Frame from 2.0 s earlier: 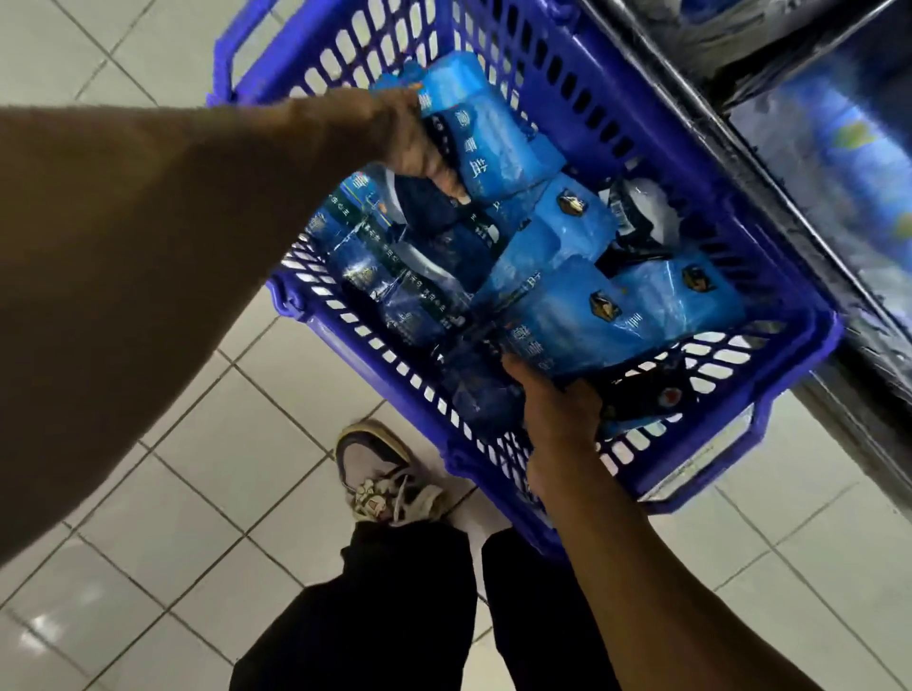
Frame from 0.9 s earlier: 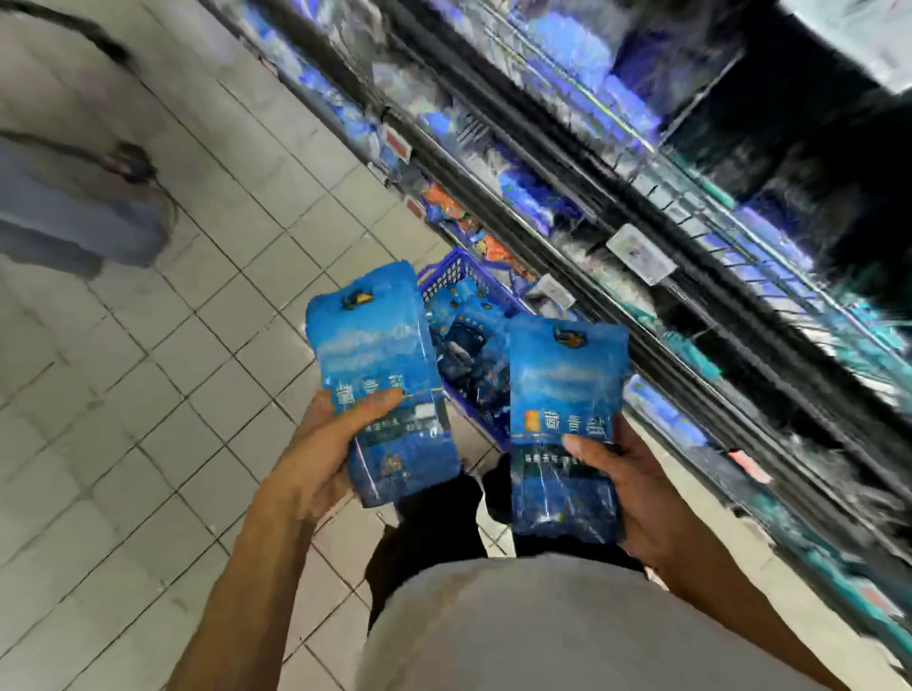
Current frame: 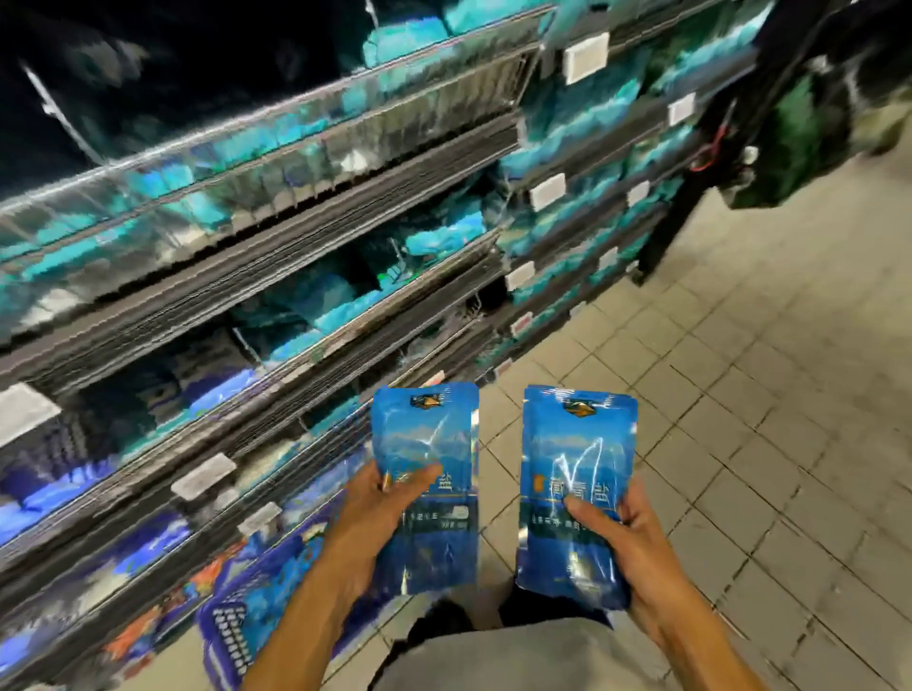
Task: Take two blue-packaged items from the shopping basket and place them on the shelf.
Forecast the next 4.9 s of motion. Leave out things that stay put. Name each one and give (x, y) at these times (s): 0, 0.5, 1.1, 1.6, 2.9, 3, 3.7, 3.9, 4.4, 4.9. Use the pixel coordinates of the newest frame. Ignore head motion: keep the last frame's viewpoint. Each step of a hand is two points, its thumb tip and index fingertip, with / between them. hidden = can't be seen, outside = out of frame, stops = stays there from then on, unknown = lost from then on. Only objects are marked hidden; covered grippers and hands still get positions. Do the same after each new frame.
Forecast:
blue salt pouch: (426, 484) (675, 358) (800, 121) outside outside outside outside outside outside outside
blue salt pouch: (576, 494) (843, 403) outside outside outside outside outside outside outside outside
left hand: (437, 469)/(431, 454) (694, 353)/(660, 343) (829, 103)/(794, 106) outside outside outside outside outside outside outside
right hand: (567, 510)/(576, 470) (820, 420)/(812, 398) outside outside outside outside outside outside outside outside

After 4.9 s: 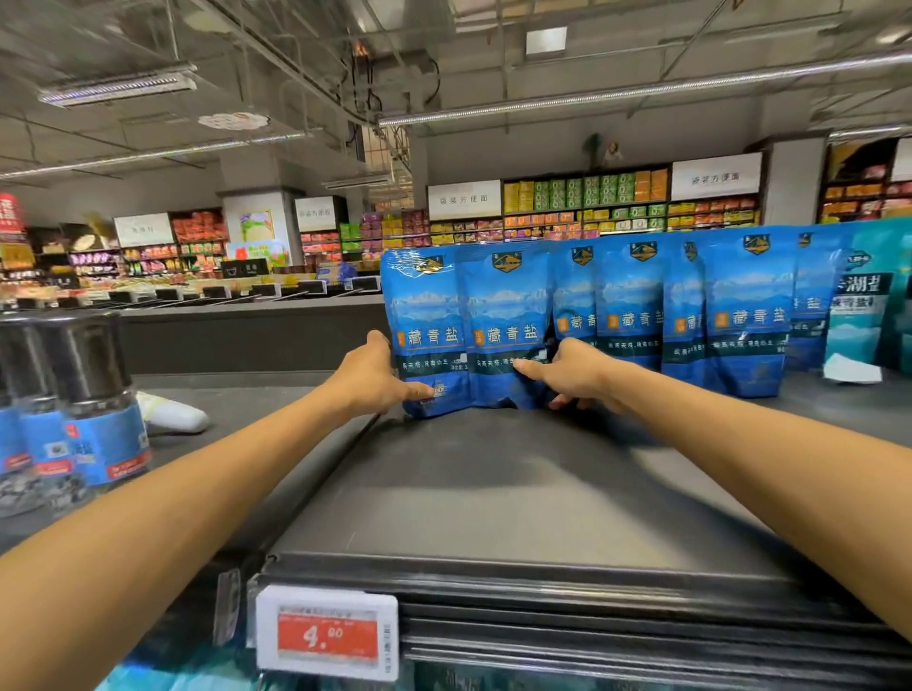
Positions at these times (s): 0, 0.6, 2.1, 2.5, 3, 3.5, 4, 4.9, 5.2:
left hand: (435, 389)/(396, 354) (397, 370)/(389, 384) unknown
right hand: (512, 358)/(547, 379) (504, 391)/(508, 402) unknown

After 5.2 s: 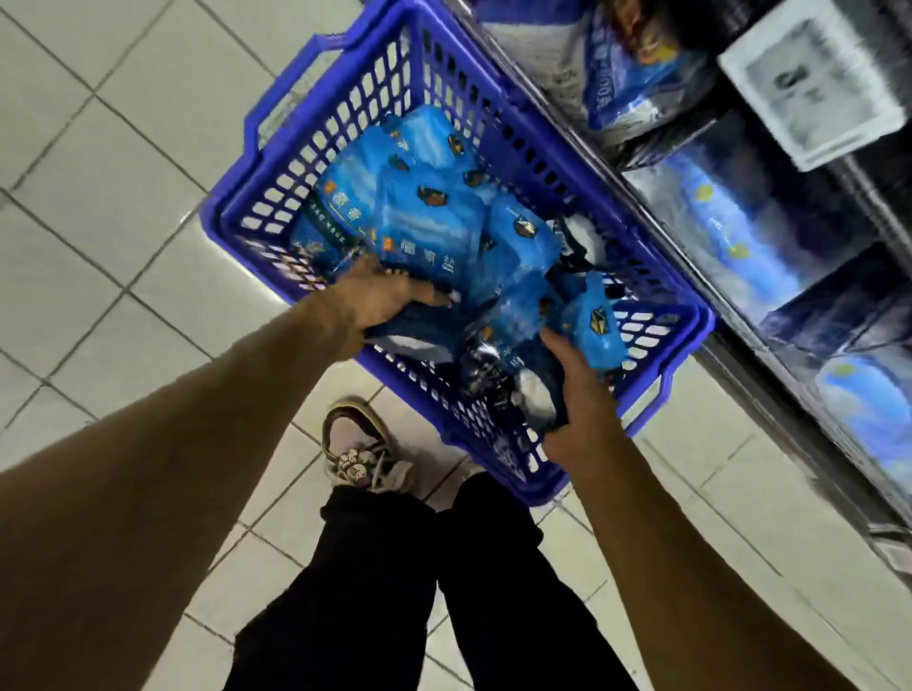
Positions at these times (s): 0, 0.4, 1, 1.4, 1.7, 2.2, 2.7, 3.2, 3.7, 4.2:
left hand: (442, 307)/(440, 288) outside/(317, 546) unknown
right hand: (533, 330)/(535, 334) outside/(697, 583) unknown

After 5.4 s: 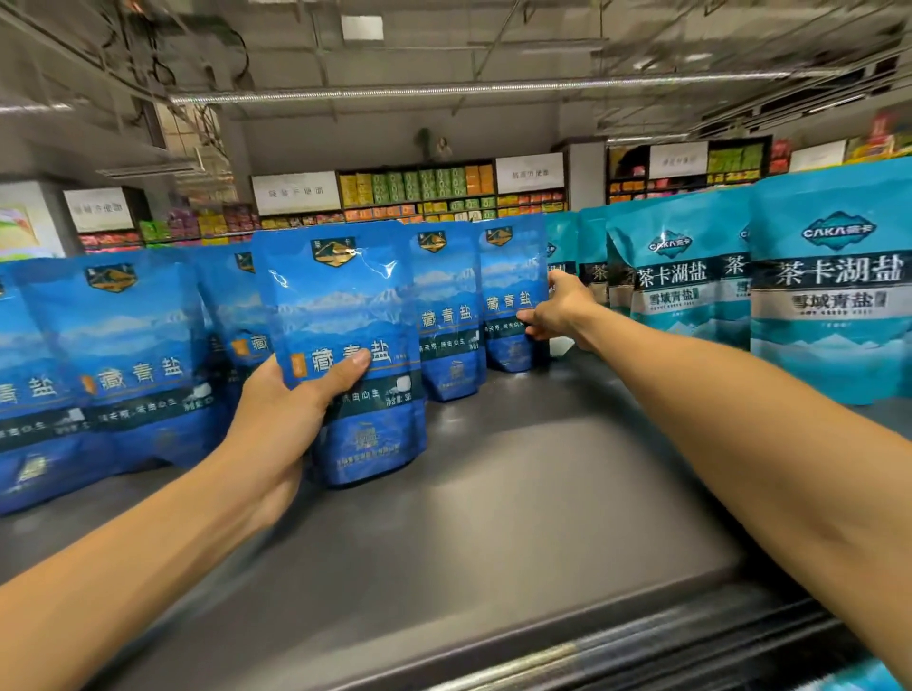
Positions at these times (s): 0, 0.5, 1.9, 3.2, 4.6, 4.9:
blue salt pouch: (345, 352) (345, 352) (548, 296) (518, 298) hidden hidden
blue salt pouch: (513, 293) (512, 293) (489, 300) hidden hidden hidden
left hand: (366, 353)/(357, 337) (366, 356)/(363, 340) (281, 366)/(287, 369) (279, 386)/(289, 393) unknown
right hand: (520, 317)/(529, 295) (526, 340)/(547, 321) (546, 332)/(549, 307) (530, 338)/(570, 320) unknown

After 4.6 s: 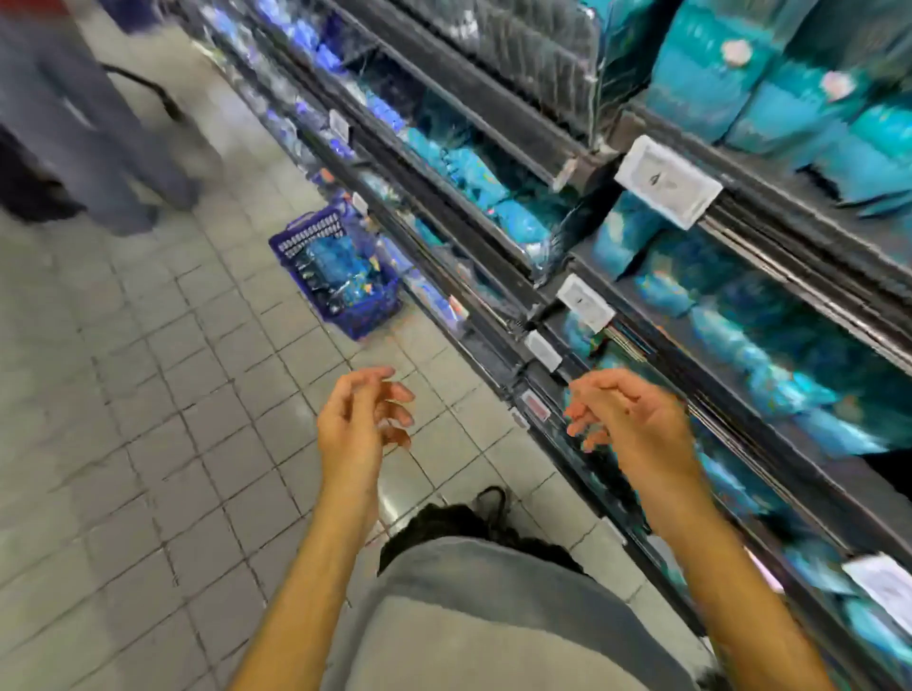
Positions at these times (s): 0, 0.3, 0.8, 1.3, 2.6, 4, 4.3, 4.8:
blue salt pouch: hidden hidden hidden hidden (317, 243) (284, 210) (245, 189) (207, 135)
blue salt pouch: hidden hidden hidden hidden (328, 254) (299, 234) (269, 198) (254, 134)
left hand: (370, 377)/(394, 378) (321, 448)/(342, 439) (217, 501)/(227, 483) (148, 317)/(163, 316) (320, 257)/(317, 259) (293, 223)/(305, 230) (271, 205)/(274, 205) (214, 135)/(218, 141)
right hand: (576, 391)/(572, 396) (533, 466)/(529, 472) (324, 349)/(315, 352) (284, 289)/(263, 282) (355, 293)/(362, 285) (298, 217)/(309, 215) (260, 193)/(266, 200) (232, 142)/(248, 147)

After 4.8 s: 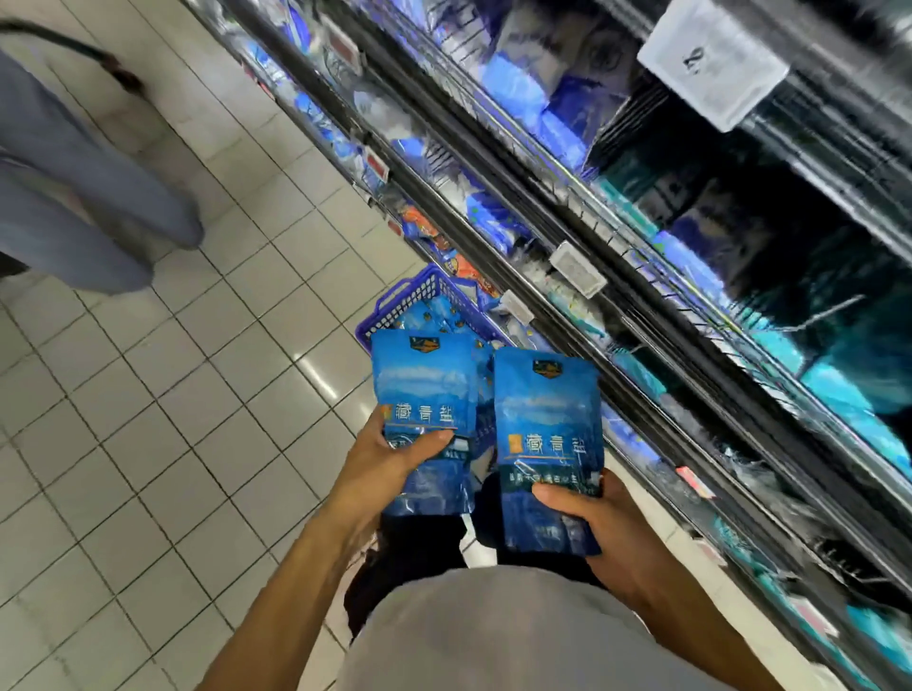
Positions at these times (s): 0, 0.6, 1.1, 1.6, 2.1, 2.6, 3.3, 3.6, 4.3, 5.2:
blue salt pouch: (425, 420) (754, 611) outside hidden hidden hidden hidden hidden hidden hidden
blue salt pouch: (549, 449) outside outside hidden hidden hidden hidden hidden hidden hidden
left hand: (453, 437)/(428, 407) (753, 668)/(721, 548) outside unknown
right hand: (533, 498)/(528, 461) outside outside unknown

